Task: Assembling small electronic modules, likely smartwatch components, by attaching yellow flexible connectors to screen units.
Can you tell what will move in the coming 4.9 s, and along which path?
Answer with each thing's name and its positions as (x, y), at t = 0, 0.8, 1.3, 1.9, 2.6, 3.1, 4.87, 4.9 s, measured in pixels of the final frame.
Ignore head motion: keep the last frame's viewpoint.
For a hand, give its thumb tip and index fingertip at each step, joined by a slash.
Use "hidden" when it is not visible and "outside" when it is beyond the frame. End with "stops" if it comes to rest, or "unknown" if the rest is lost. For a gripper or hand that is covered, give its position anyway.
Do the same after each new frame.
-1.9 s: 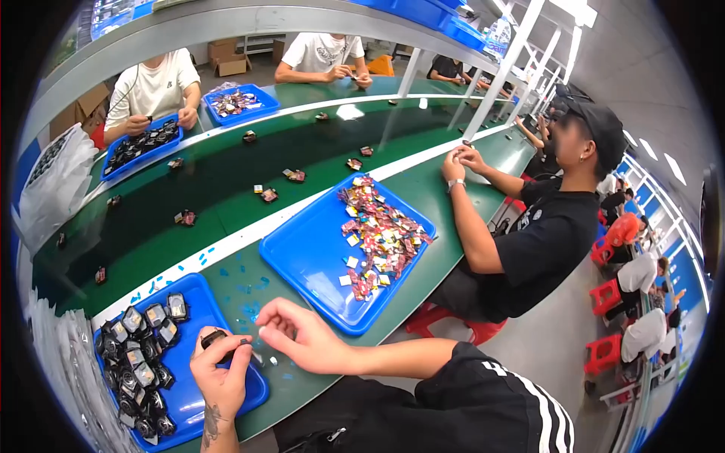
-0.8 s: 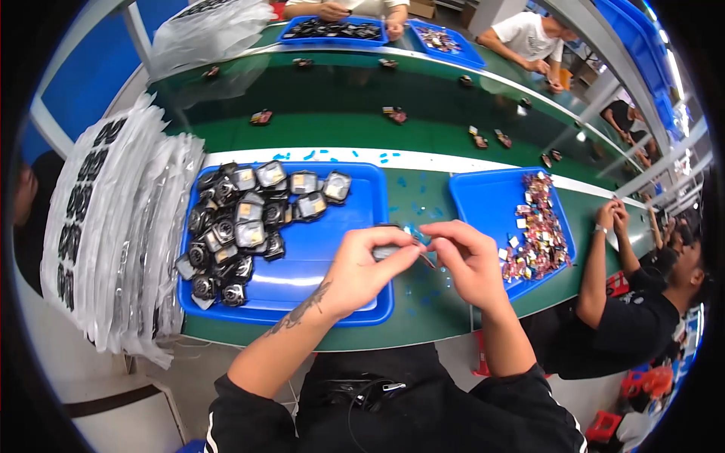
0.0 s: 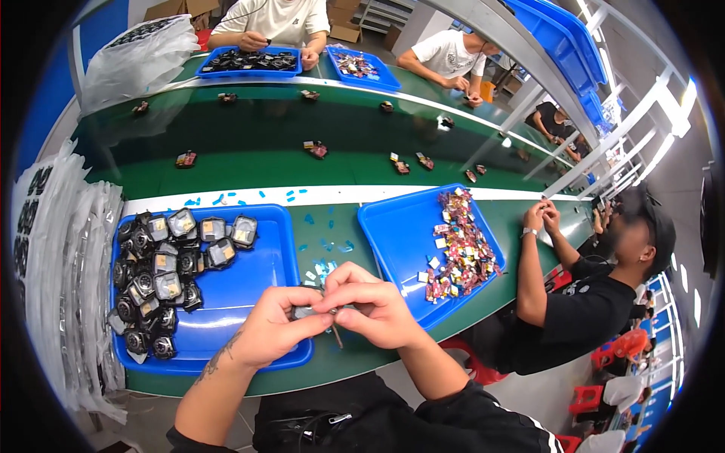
black watch casing with screen: (306, 311) (325, 275) (330, 276) (332, 281) (329, 281) (331, 286) (304, 262) (311, 243)
red circuit board with battery: (336, 331) (331, 306) (326, 311) (325, 314) (343, 302) (350, 307) (309, 268) (308, 252)
left hand: (327, 319)/(336, 308) (325, 293)/(326, 258) (324, 292)/(328, 256) (318, 292)/(326, 258) (322, 299)/(341, 280) (330, 302)/(341, 281) (309, 284)/(276, 232) (309, 281)/(272, 229)
right hand: (333, 319)/(318, 307) (340, 287)/(338, 274) (337, 287)/(340, 281) (328, 283)/(359, 275) (358, 292)/(355, 283) (366, 298)/(362, 287) (321, 259)/(325, 225) (323, 245)/(328, 213)

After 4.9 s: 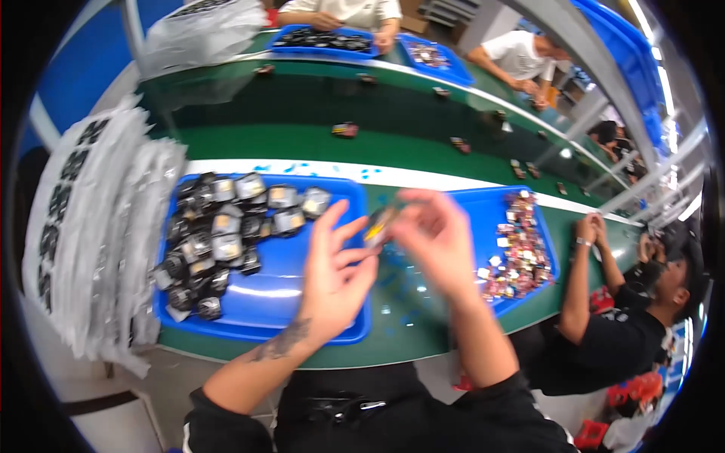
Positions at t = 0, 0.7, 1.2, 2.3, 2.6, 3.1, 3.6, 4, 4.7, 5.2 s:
black watch casing with screen: (382, 223) (430, 188) (464, 164) stops
red circuit board with battery: (378, 232) (427, 191) (462, 162) stops
black watch casing with screen: (315, 202) (315, 202) hidden (360, 275) (359, 261) (379, 266) (373, 265) (368, 262) (375, 251) (391, 254)
red circuit board with battery: hidden hidden hidden hidden (513, 250) (427, 291) (407, 276) (402, 277) (414, 273) (413, 270)
left hand: (373, 263)/(341, 205) (394, 302)/(408, 291) (357, 269)/(360, 238) (373, 265)/(378, 267) (374, 268)/(377, 243) (411, 308)/(414, 274) (404, 296)/(399, 288) (398, 282)/(400, 277) (373, 262)/(368, 218) (386, 276)/(389, 224)
right hand: (391, 227)/(399, 196) (389, 137)/(391, 135) (315, 227)/(314, 197) (483, 258)/(488, 250) (519, 240)/(522, 241) (430, 279)/(439, 276) (408, 278)/(419, 271) (420, 276)/(414, 256) (416, 271)/(423, 265) (416, 270)/(416, 259)

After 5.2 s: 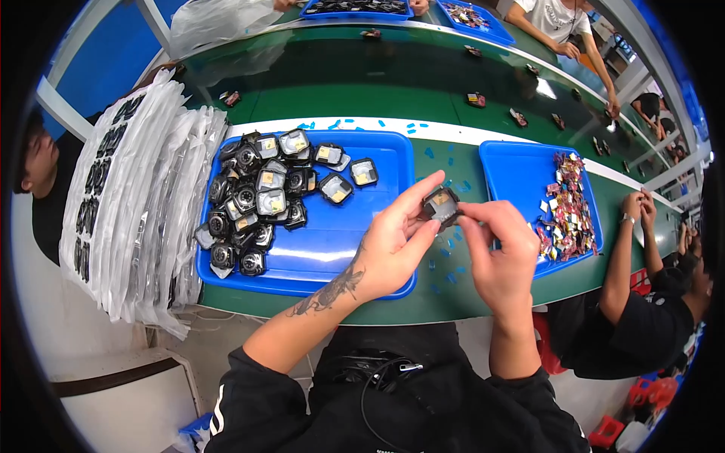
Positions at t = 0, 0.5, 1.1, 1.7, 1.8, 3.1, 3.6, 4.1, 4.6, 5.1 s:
black watch casing with screen: (441, 206) (454, 212) (463, 214) (477, 227) (479, 224) (463, 223) (463, 221) (465, 226) (447, 99) (491, 105)
red circuit board with battery: (462, 221) (476, 236) (463, 243) (469, 253) (470, 255) (477, 255) (471, 243) (464, 231) (442, 96) (490, 102)
black watch casing with screen: (335, 189) (335, 189) (335, 189) (335, 189) (335, 189) (335, 189) (335, 189) (335, 189) (351, 191) (368, 194)
left hand: (435, 227)/(438, 174) (441, 234)/(452, 200) (440, 239)/(447, 204) (441, 249)/(456, 210) (443, 250)/(458, 212) (440, 248)/(460, 232) (446, 250)/(459, 224) (448, 247)/(463, 211) (357, 196)/(347, 170) (360, 198)/(351, 161)
right hand: (465, 221)/(466, 210) (456, 227)/(463, 223) (453, 230)/(457, 228) (455, 233)/(480, 198) (452, 236)/(485, 180) (474, 250)/(477, 240) (462, 244)/(478, 223) (459, 239)/(481, 198) (455, 115)/(462, 94) (463, 106)/(469, 94)

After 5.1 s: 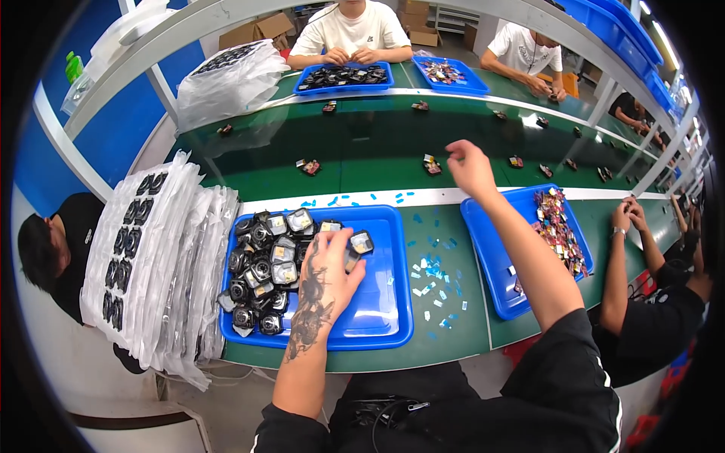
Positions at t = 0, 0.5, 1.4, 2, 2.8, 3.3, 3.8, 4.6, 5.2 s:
black watch casing with screen: (367, 261) (379, 262) (393, 264) (392, 268) (410, 271) (407, 262) (423, 262) (432, 278) (425, 273)
red circuit board with battery: hidden hidden (461, 297) (420, 282) (433, 300) (413, 285) (424, 289) (425, 306) (431, 299)
left hand: (358, 264)/(347, 234) (373, 258)/(372, 247) (414, 294)/(420, 273) (417, 284)/(419, 278) (414, 279)/(426, 264) (407, 269)/(417, 251) (416, 280)/(424, 253) (416, 298)/(426, 266) (415, 295)/(432, 280)
right hand: (440, 168)/(446, 155) (405, 274)/(405, 238) (468, 269)/(466, 269) (423, 272)/(429, 271) (441, 291)/(438, 281) (417, 273)/(419, 264) (426, 274)/(428, 267) (431, 289)/(456, 275) (441, 292)/(445, 262)

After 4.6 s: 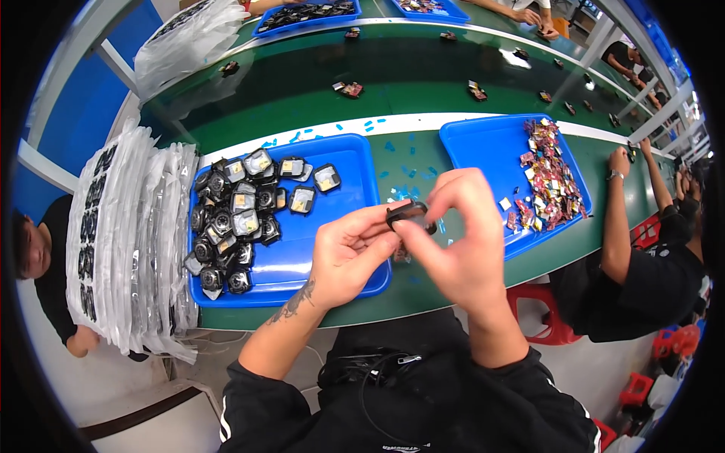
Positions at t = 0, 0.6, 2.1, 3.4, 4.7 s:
black watch casing with screen: (408, 215) (398, 208) (404, 231) (402, 223) (392, 90)
red circuit board with battery: (403, 249) (408, 240) (416, 244) (403, 242) (388, 86)
left hand: (392, 239)/(402, 200) (392, 236)/(409, 218) (406, 250)/(413, 241) (405, 242)/(403, 194) (314, 206)/(297, 179)
right hand: (409, 229)/(438, 211) (421, 231)/(424, 195) (434, 238)/(432, 235) (411, 235)/(423, 200) (321, 198)/(321, 186)

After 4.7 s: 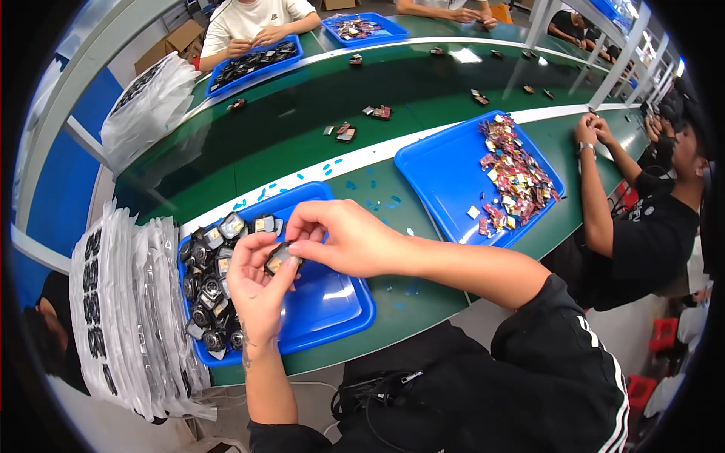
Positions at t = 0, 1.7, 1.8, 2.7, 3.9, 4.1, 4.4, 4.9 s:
black watch casing with screen: (347, 134) (287, 237) (288, 237) (280, 238) (283, 238) (285, 237) (286, 240) (305, 189)
red circuit board with battery: (342, 131) (281, 239) (282, 239) (280, 249) (282, 252) (284, 252) (285, 250) (302, 199)
left hand: (296, 258)/(275, 235) (294, 244)/(286, 204) (294, 244)/(285, 204) (303, 248)/(268, 206) (300, 250)/(263, 206) (299, 251)/(266, 207) (295, 250)/(267, 212) (288, 238)/(238, 207)
right hand: (300, 250)/(299, 238) (310, 241)/(297, 217) (311, 238)/(300, 217) (304, 240)/(298, 227) (314, 242)/(317, 232) (313, 238)/(318, 231) (308, 240)/(319, 223) (317, 193)/(322, 177)

